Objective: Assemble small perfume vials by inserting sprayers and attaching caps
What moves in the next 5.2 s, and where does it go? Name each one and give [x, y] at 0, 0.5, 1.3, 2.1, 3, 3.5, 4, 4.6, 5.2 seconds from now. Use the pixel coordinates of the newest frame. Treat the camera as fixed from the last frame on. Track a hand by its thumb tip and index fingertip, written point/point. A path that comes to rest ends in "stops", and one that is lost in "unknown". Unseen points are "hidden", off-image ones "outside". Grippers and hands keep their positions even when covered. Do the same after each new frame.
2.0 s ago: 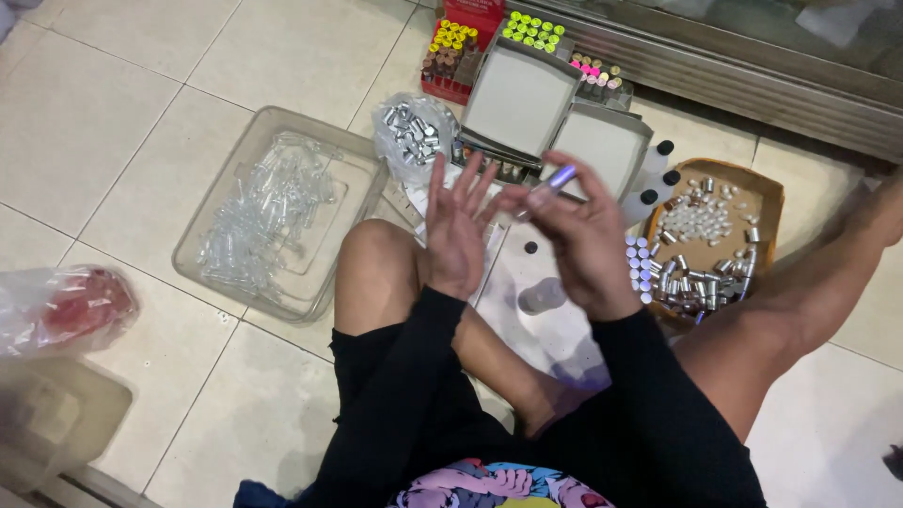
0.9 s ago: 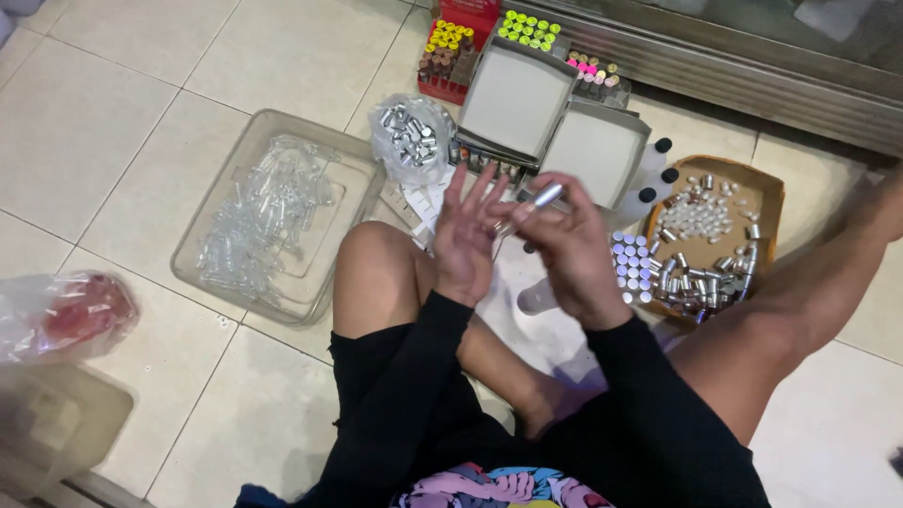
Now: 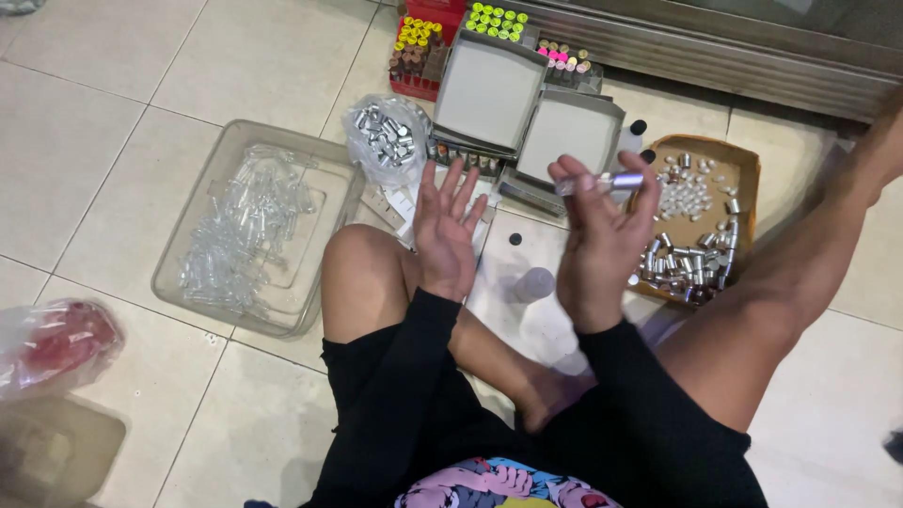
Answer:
glass vial with silver cap: [600, 183] [518, 226] [507, 227] [509, 226] [604, 190] [546, 234] [525, 223] [571, 221] [548, 216]
left hand: [430, 187]/[435, 161] [467, 190]/[473, 157] [448, 191]/[457, 158] [446, 189]/[466, 154] [419, 190]/[442, 159] [444, 191]/[458, 154] [462, 192]/[461, 160] [438, 191]/[443, 158] [473, 202]/[450, 158]
right hand: [555, 190]/[593, 156] [525, 215]/[567, 176] [509, 224]/[547, 176] [497, 238]/[529, 177] [580, 195]/[585, 178] [551, 216]/[569, 209] [525, 216]/[536, 208] [566, 205]/[575, 205] [537, 213]/[549, 206]

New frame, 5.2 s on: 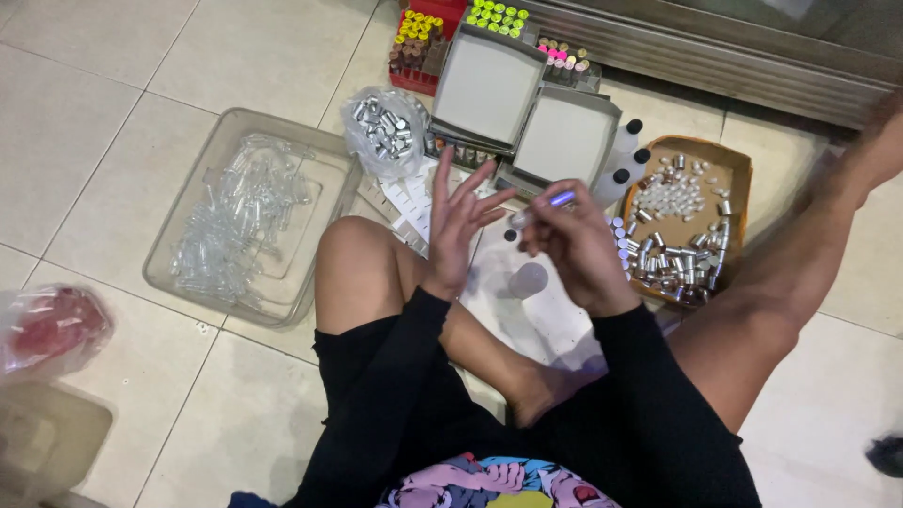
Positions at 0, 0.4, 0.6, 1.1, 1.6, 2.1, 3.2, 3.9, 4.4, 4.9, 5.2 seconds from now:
glass vial with silver cap: [543, 209] [540, 210] [545, 228] [495, 229] [563, 233] [593, 260] [566, 275] [536, 284] [598, 303] [581, 300] [580, 295]
left hand: [469, 191]/[447, 148] [465, 198]/[435, 161] [445, 191]/[423, 158] [440, 191]/[420, 154] [451, 213]/[439, 176] [445, 233]/[449, 195] [492, 251]/[489, 203] [508, 268]/[487, 215] [476, 245]/[470, 223] [484, 258]/[478, 241] [483, 256]/[478, 240]
right hand: [532, 205]/[544, 199] [532, 205]/[544, 197] [544, 211]/[561, 210] [500, 222]/[521, 186] [547, 240]/[562, 198] [566, 269]/[591, 233] [549, 288]/[573, 246] [520, 298]/[563, 259] [577, 304]/[589, 291] [809, 181]/[819, 168] [809, 167]/[814, 158]

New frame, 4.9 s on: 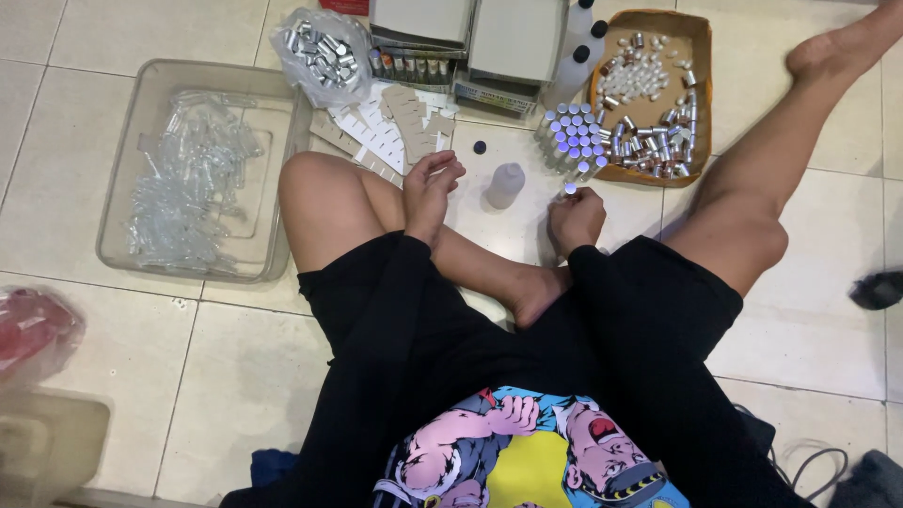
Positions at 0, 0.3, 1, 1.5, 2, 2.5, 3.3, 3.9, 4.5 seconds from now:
left hand: [462, 166]/[453, 152] [461, 165]/[452, 151] [543, 132]/[550, 106] [555, 125]/[565, 105] [555, 130]/[570, 101] [550, 138]/[566, 110] [555, 123]/[561, 110] [545, 126]/[559, 104] [541, 131]/[551, 109]
right hand: [776, 32]/[784, 15] [775, 16]/[778, 5] [585, 154]/[592, 143] [575, 152]/[581, 141] [578, 151]/[587, 138] [573, 150]/[586, 141] [564, 130]/[570, 113] [567, 123]/[573, 108] [567, 135]/[581, 129]

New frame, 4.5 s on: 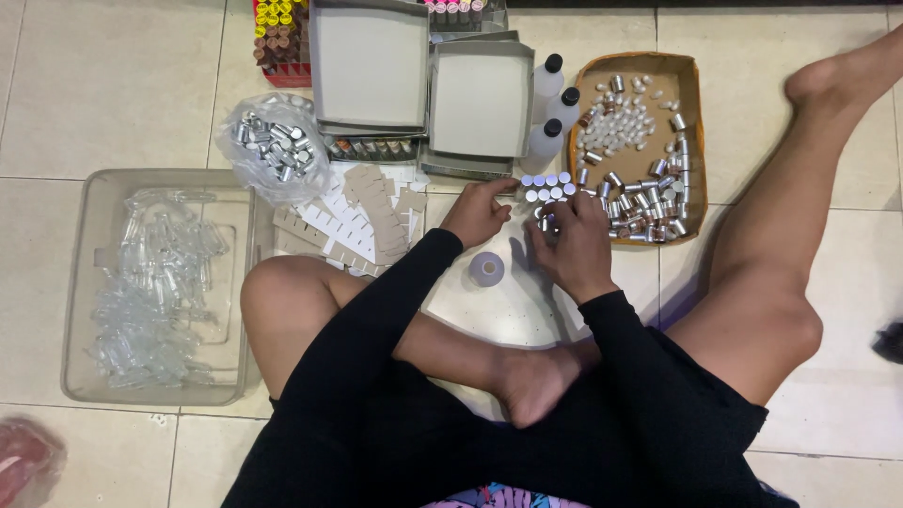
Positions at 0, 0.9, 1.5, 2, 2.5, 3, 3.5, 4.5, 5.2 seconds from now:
right hand: [531, 222]/[546, 215] [540, 216]/[541, 207] [549, 216]/[538, 208] [541, 221]/[539, 207] [540, 236]/[542, 219] [531, 232]/[545, 220] [555, 260]/[560, 235] [551, 242]/[560, 228] [567, 233]/[573, 221]

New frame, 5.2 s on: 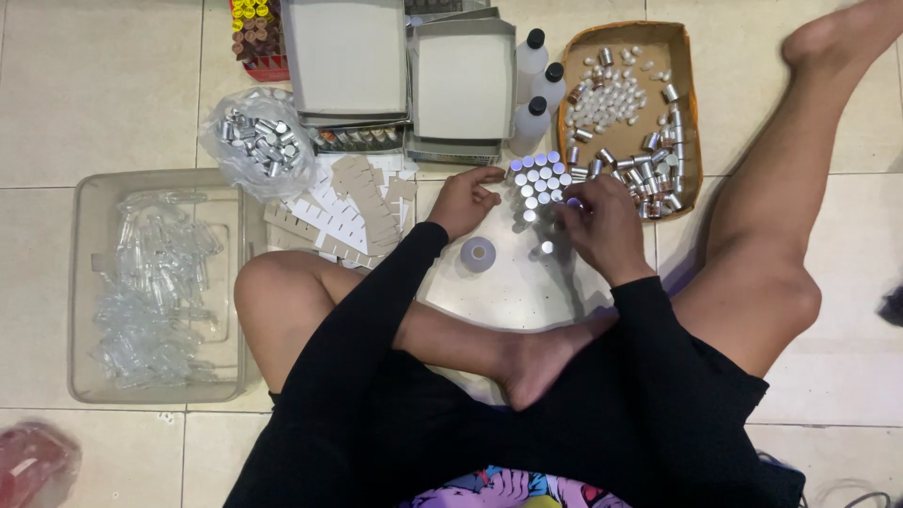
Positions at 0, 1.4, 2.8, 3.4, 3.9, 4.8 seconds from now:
uncapped plastic squeeze bottle: [477, 254] [477, 254] [477, 254] [477, 254] [458, 232] [454, 225]
glass vial with silver cap: hidden hidden [547, 247] [566, 235] [563, 231] [559, 225]
left hand: [493, 197]/[502, 170] [495, 204]/[500, 176] [503, 229]/[506, 222] [450, 235]/[478, 220] [471, 256]/[464, 218] [519, 275]/[510, 272]
right hand: [557, 214]/[563, 202] [594, 204]/[594, 199] [558, 250]/[550, 237] [569, 247]/[572, 232] [556, 240]/[560, 223] [671, 249]/[700, 229]

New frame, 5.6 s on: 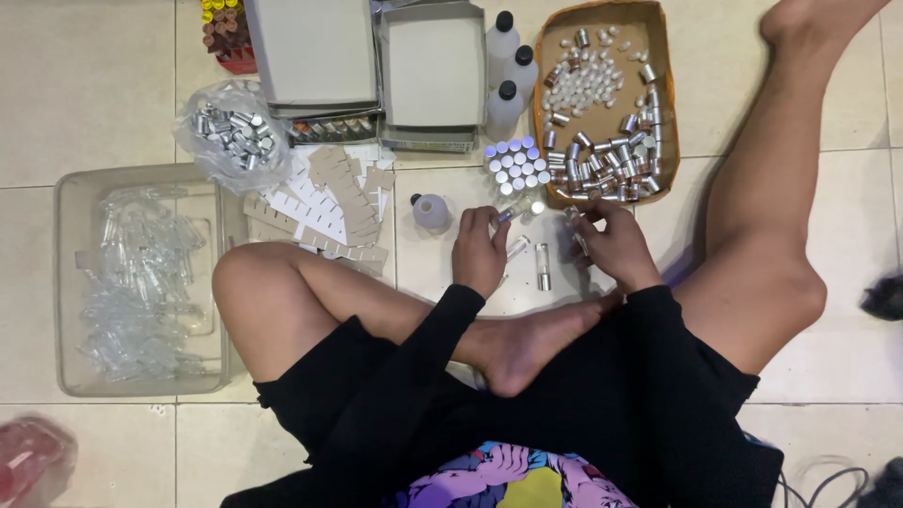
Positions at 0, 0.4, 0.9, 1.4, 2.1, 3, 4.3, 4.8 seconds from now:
glass vial with silver cap: [542, 267] [542, 267] [542, 267] [542, 267] [542, 267] [542, 267] [557, 217] [557, 214]
glass vial with silver cap: [498, 285] [498, 285] [498, 285] [498, 285] hidden [515, 255] [505, 239] [499, 235]
glass vial with silver cap: [535, 210] [535, 210] [535, 210] [527, 208] [524, 209] [525, 193] stops
glass vial with silver cap: [576, 219] [571, 207] [550, 206] [540, 197] stops
left hand: [504, 223]/[495, 217] [510, 211]/[501, 201] [504, 216]/[494, 204] [507, 213]/[496, 204] [507, 214]/[498, 207] [522, 259]/[512, 241] [508, 240]/[497, 231] [506, 235]/[492, 227]
right hand: [581, 221]/[576, 217] [563, 216]/[568, 197] [544, 219]/[551, 209] [536, 212]/[537, 206] [530, 223]/[530, 210] [533, 218]/[544, 213] [551, 218]/[568, 210] [560, 220]/[564, 209]

